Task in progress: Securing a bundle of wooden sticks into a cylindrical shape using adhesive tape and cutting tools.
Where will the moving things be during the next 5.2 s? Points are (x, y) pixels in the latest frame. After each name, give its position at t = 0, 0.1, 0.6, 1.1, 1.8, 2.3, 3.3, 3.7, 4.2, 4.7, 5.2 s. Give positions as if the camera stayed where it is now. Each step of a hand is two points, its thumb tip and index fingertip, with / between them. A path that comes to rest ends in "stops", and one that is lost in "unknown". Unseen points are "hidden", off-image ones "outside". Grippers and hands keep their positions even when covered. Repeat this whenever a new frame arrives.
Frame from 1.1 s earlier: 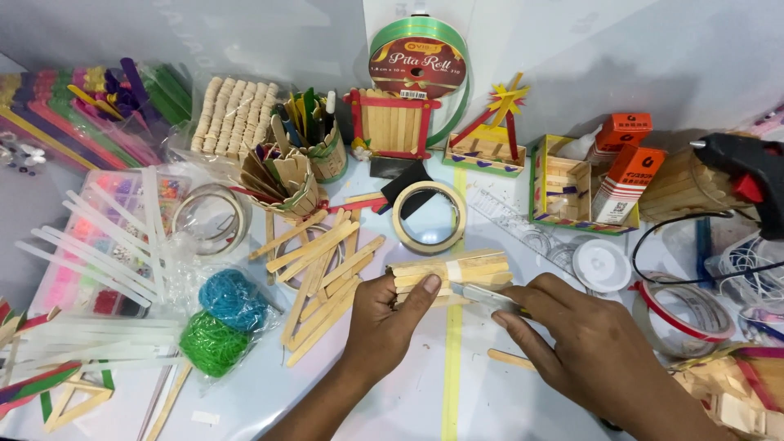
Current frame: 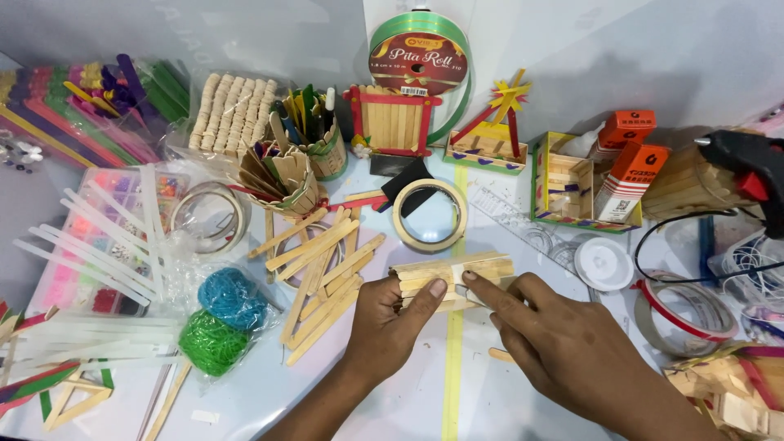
taped mat of wooden sticks: (453, 282) (453, 282) (453, 283) (454, 283) (454, 282) (456, 282) (458, 283) (461, 285) (469, 285) (467, 303) (476, 306)
metal utility knife: (485, 301) (485, 302) (486, 305) (492, 297) (490, 302) (496, 294) (507, 277) (511, 277) (533, 264) (574, 284) (586, 291)
left hand: (441, 285)/(403, 323) (441, 285)/(402, 323) (442, 285)/(403, 324) (443, 284)/(404, 323) (443, 285)/(403, 324) (444, 287)/(417, 321) (448, 293)/(418, 324) (447, 298)/(444, 310) (456, 315)/(464, 302) (383, 314)/(392, 324) (424, 313)/(436, 300)
right hand: (504, 329)/(470, 274) (504, 327)/(469, 274) (502, 325)/(465, 276) (511, 320)/(473, 268) (507, 324)/(467, 274) (510, 308)/(470, 270) (519, 291)/(480, 258) (528, 290)/(486, 258) (543, 277)/(505, 249) (581, 293)/(545, 265) (592, 303)/(561, 271)

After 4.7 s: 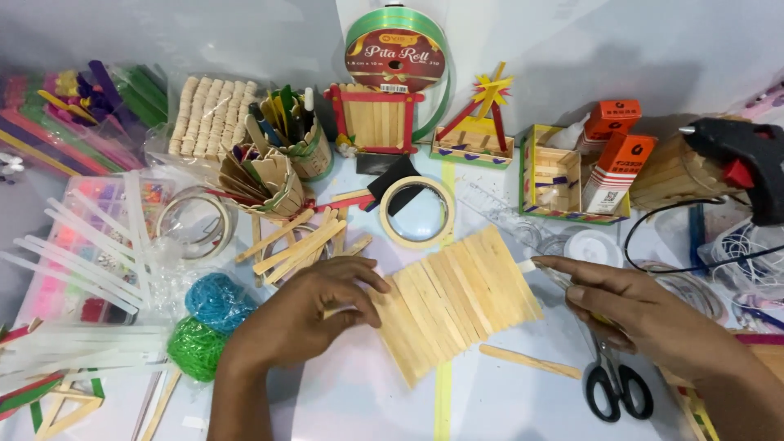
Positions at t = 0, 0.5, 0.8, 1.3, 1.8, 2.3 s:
metal utility knife: (561, 279) (574, 286) (583, 290) (592, 291) (587, 284) (585, 284)
left hand: (369, 316)/(377, 326) (411, 314)/(423, 300) (454, 348)/(445, 296) (455, 356)/(447, 301) (453, 357)/(460, 308) (499, 358)/(508, 301)
right hand: (568, 289)/(532, 261) (580, 298)/(549, 266) (590, 305)/(567, 277) (601, 303)/(576, 276) (596, 297)/(576, 274) (592, 296)/(573, 274)

